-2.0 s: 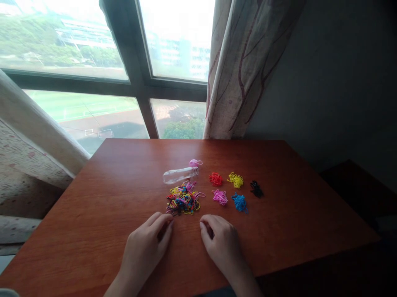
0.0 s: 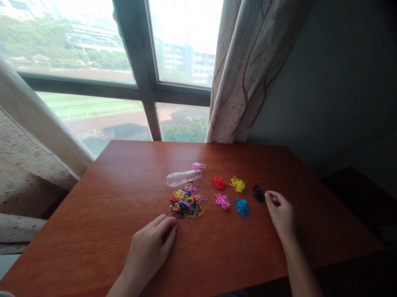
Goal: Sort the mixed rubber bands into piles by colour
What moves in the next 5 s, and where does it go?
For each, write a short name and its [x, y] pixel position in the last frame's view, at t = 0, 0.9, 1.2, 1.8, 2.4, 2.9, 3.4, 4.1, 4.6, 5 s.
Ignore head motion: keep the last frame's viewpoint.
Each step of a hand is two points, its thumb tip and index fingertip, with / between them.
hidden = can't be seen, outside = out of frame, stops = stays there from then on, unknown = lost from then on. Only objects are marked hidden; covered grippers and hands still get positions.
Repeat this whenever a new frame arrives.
yellow rubber band: hidden hidden hidden [192, 215] [191, 215] [193, 218] [235, 179] hidden hidden hidden
left hand: [174, 227]/[176, 228] [175, 227]/[177, 227] [175, 226]/[178, 226] [186, 218]/[188, 218] [186, 219]/[186, 221] [187, 219]/[187, 223] [230, 184]/[227, 182] [206, 198]/[209, 201] [172, 221]/[172, 220] [178, 222]/[180, 222]
right hand: [267, 194]/[266, 195] [209, 224]/[204, 225] stops

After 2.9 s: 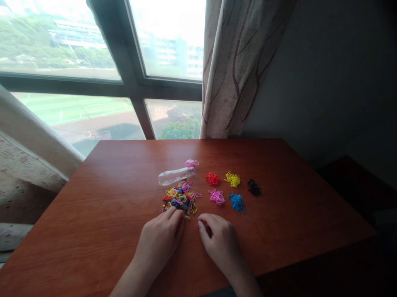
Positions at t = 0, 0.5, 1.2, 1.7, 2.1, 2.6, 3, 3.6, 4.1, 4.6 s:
yellow rubber band: [187, 217] [228, 174] hidden hidden hidden hidden hidden hidden hidden hidden
black rubber band: hidden hidden hidden hidden [178, 216] [192, 220] [192, 220] [192, 221] [222, 208] [258, 189]
black rubber band: hidden hidden hidden hidden [177, 217] [188, 223] [187, 221] [185, 218] stops
left hand: [180, 218]/[180, 222] [223, 180]/[221, 178] [199, 196]/[202, 198] [164, 221]/[165, 220] [170, 222]/[174, 221] [183, 225]/[185, 228] [180, 224]/[183, 226] [178, 223]/[182, 220] stops
right hand: [203, 222]/[197, 224] [204, 222]/[198, 224] [203, 223]/[197, 225] [203, 223]/[197, 226] [204, 223]/[198, 225] [203, 224]/[197, 225] [199, 227]/[196, 225] [201, 223]/[197, 227] [226, 211]/[223, 213] [262, 188]/[261, 188]

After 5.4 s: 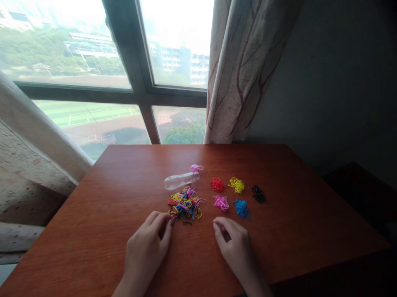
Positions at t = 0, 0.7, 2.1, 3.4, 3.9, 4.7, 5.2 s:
pink rubber band: [172, 220] [175, 223] [178, 223] [185, 223] [227, 201] hidden hidden
left hand: [169, 220]/[171, 219] [171, 228]/[174, 225] [174, 227]/[174, 230] [182, 223]/[179, 227] [222, 201]/[221, 203] [175, 228]/[177, 227] [175, 228]/[179, 227]
right hand: [218, 225]/[213, 227] [217, 226]/[211, 227] [217, 226]/[211, 227] [216, 225]/[211, 226] [219, 228]/[216, 234] [206, 228]/[201, 229] [190, 228]/[186, 229]

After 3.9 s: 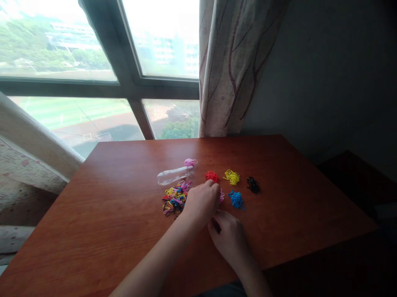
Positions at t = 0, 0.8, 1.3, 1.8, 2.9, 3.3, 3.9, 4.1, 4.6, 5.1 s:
black rubber band: [180, 218] [180, 218] [176, 220] [184, 219] [189, 218] [195, 213] [254, 185] [255, 184] hidden hidden
black rubber band: hidden [178, 220] [177, 221] [184, 220] [189, 222] [189, 226] stops
left hand: [216, 194]/[215, 196] [169, 222]/[172, 222] [169, 223]/[173, 222] [169, 224]/[172, 224] [170, 224]/[172, 225] [170, 223]/[173, 224] [171, 224]/[174, 224] [175, 223]/[178, 224] [186, 217]/[188, 218] [186, 214]/[188, 215]
right hand: [213, 220]/[210, 226] [200, 221]/[196, 223] [184, 222]/[180, 223] [192, 220]/[189, 220] [197, 222]/[193, 223] [203, 216]/[199, 216] [259, 186]/[258, 186] [260, 185]/[259, 184] [238, 205]/[234, 204] [216, 217]/[210, 216]

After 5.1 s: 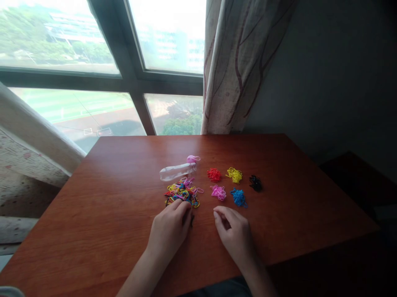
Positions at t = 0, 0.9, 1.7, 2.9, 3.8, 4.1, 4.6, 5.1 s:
black rubber band: [192, 220] [192, 220] [192, 220] [191, 223] [253, 188] [259, 184] hidden hidden
yellow rubber band: [191, 205] [188, 211] [235, 172] hidden hidden hidden hidden hidden
left hand: [189, 210]/[190, 211] [183, 217]/[185, 219] [230, 173]/[232, 174] [182, 219]/[185, 220] [182, 219]/[185, 219] [182, 220]/[184, 221] [183, 220]/[185, 221] [187, 213]/[188, 215]
right hand: [219, 213]/[213, 213] [210, 217]/[204, 218] [212, 216]/[204, 217] [194, 230]/[195, 230] [255, 191]/[255, 193] [262, 184]/[262, 186] [254, 191]/[253, 193] [207, 218]/[203, 222]

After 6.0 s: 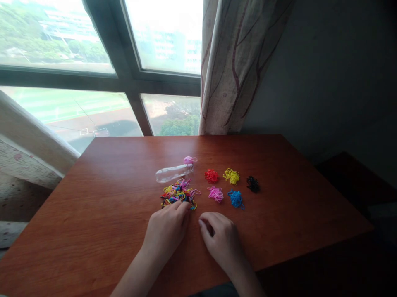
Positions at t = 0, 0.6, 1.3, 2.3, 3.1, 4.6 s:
black rubber band: hidden hidden hidden [184, 217] [192, 219] [257, 184]
blue rubber band: [192, 207] [218, 203] [236, 200] [238, 209] stops
left hand: [186, 210]/[188, 211] [210, 203]/[212, 205] [229, 197]/[230, 199] [171, 222]/[176, 223] stops
right hand: [204, 220]/[200, 225] [203, 226]/[200, 228] [204, 227]/[199, 227] [193, 222]/[187, 216] [198, 223]/[196, 227] [261, 183]/[260, 183]

